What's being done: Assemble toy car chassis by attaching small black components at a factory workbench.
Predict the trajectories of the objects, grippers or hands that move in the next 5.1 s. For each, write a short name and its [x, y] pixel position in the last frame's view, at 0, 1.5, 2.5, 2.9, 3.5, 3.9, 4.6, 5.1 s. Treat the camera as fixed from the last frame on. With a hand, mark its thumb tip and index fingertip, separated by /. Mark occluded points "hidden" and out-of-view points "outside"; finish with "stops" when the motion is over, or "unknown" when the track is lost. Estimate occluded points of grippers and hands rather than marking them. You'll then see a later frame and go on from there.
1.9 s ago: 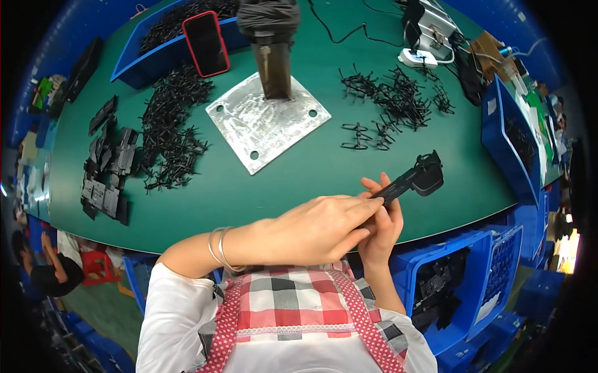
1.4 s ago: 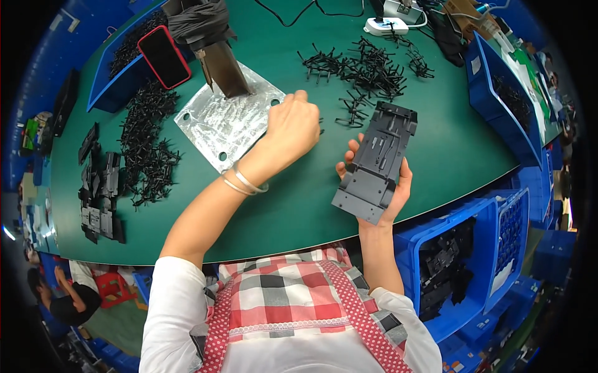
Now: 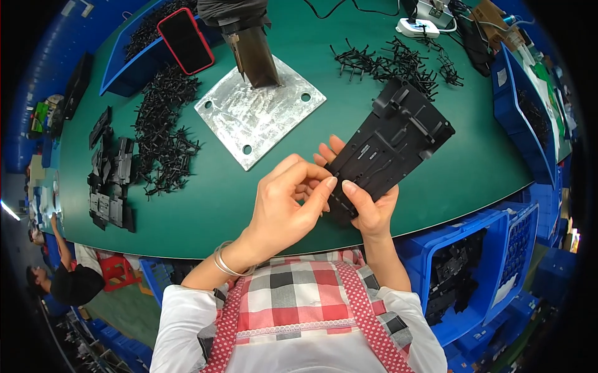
black toy car chassis: [388, 149] [355, 146] [336, 146] [339, 144] [341, 138] [344, 133] [356, 134] [358, 129]
small black plastic suspension part: [336, 194] [333, 189] [325, 180] [326, 177] [325, 177] [327, 178] hidden hidden
left hand: [333, 184]/[328, 183] [312, 193]/[320, 171] [303, 190]/[311, 168] [304, 186]/[312, 165] [314, 207]/[320, 178] [314, 204]/[320, 171] [332, 205]/[329, 157] [325, 192]/[324, 153]
right hand: [349, 182]/[349, 144] [342, 162]/[333, 138] [329, 155]/[316, 139] [330, 150]/[318, 135] [328, 147]/[318, 129] [325, 147]/[319, 126] [384, 131]/[343, 121] [385, 137]/[342, 122]

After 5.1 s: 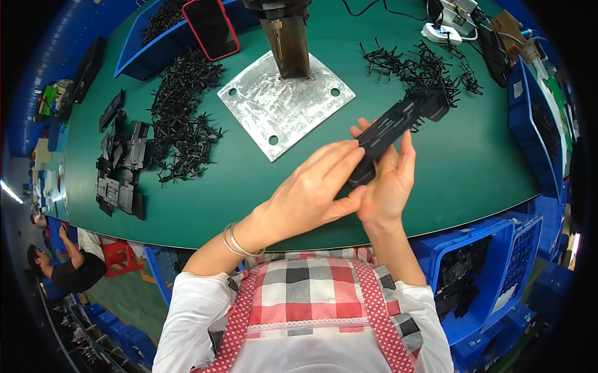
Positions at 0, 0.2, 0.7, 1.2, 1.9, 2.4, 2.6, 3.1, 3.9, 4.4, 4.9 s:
black toy car chassis: [391, 129] [367, 107] [353, 113] [347, 107] [341, 102] [317, 84] [316, 77] [311, 68] [309, 65] [308, 65] [309, 71]
left hand: [356, 189]/[359, 150] [327, 161]/[333, 132] [300, 127]/[328, 132] [285, 120]/[321, 126] [285, 109]/[317, 115] [271, 85]/[298, 88] [270, 79]/[297, 81] [265, 71]/[294, 75] [265, 72]/[296, 75] [268, 74]/[297, 75] [266, 77]/[296, 81]
right hand: [415, 139]/[373, 121] [379, 148]/[377, 112] [356, 152]/[360, 127] [341, 157]/[342, 134] [340, 142]/[345, 130] [315, 104]/[319, 100] [311, 98]/[317, 94] [307, 93]/[315, 86] [300, 90]/[311, 84] [287, 92]/[305, 80] [285, 98]/[310, 80]

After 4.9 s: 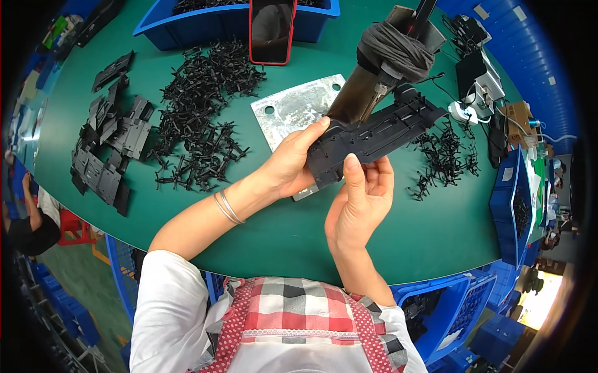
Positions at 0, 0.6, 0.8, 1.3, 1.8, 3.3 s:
black toy car chassis: [374, 134] [371, 129] [370, 128] [371, 127] [371, 127] [318, 182]
left hand: [325, 118]/[349, 131] [323, 112]/[346, 126] [323, 111]/[345, 125] [322, 111]/[344, 125] [323, 112]/[345, 125] [293, 224]/[305, 212]
right hand: [352, 159]/[372, 144] [345, 152]/[372, 145] [345, 150]/[371, 144] [345, 148]/[372, 143] [342, 148]/[373, 142] [347, 216]/[338, 202]

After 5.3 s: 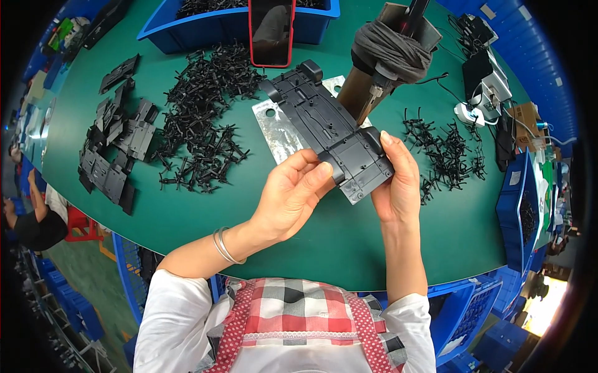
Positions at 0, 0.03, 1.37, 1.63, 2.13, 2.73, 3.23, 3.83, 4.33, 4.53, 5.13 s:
black toy car chassis: [327, 129] [327, 129] [328, 129] [328, 130] [328, 129] [328, 130] [325, 126] [326, 121] [313, 153] [289, 205] [310, 210]
right hand: [387, 135]/[381, 139] [387, 136]/[381, 139] [387, 132]/[386, 140] [388, 134]/[387, 142] [389, 134]/[389, 144] [389, 134]/[387, 143] [388, 134]/[383, 139] [386, 142]/[377, 144] [368, 173]/[371, 167] [343, 201]/[346, 190] [354, 200]/[351, 177]

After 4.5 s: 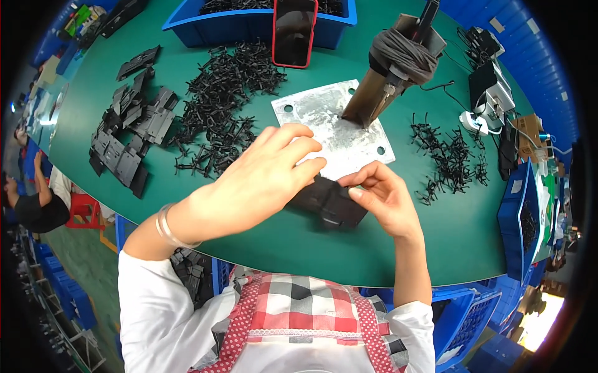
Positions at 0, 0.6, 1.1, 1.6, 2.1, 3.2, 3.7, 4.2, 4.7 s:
black toy car chassis: [304, 193] [323, 200] [329, 202] [345, 190] [345, 187] [341, 190] [341, 192] [358, 192] [362, 192]
left hand: [304, 184]/[316, 169] [308, 180]/[307, 177] [332, 158]/[342, 151] [334, 133]/[344, 133] [332, 128]/[342, 128] [329, 123]/[339, 129] [330, 131]/[339, 134] [355, 133]/[363, 137] [359, 130]/[366, 134]
right hand: [356, 192]/[358, 182] [366, 191]/[363, 171] [368, 175]/[360, 161] [381, 143]/[371, 140] [383, 133]/[371, 132] [385, 123]/[372, 130] [383, 136]/[371, 140] [402, 147]/[392, 145] [408, 146]/[398, 144]

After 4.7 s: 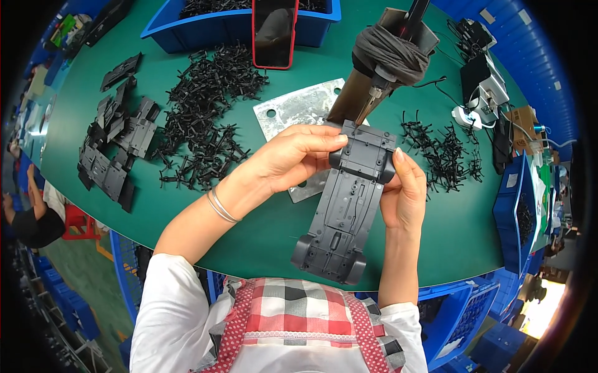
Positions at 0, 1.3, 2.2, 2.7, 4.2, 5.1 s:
black toy car chassis: [349, 200] [344, 206] [349, 231] [360, 237] [379, 243] [461, 250]
left hand: [343, 136]/[352, 139] [339, 132]/[351, 137] [347, 184]/[355, 177] [356, 192]/[363, 179] [340, 196]/[343, 186] [133, 142]/[129, 138]
right hand: [397, 150]/[386, 148] [395, 132]/[388, 140] [390, 192]/[385, 180] [398, 198]/[388, 186] [417, 210]/[411, 199] [359, 209]/[375, 229]

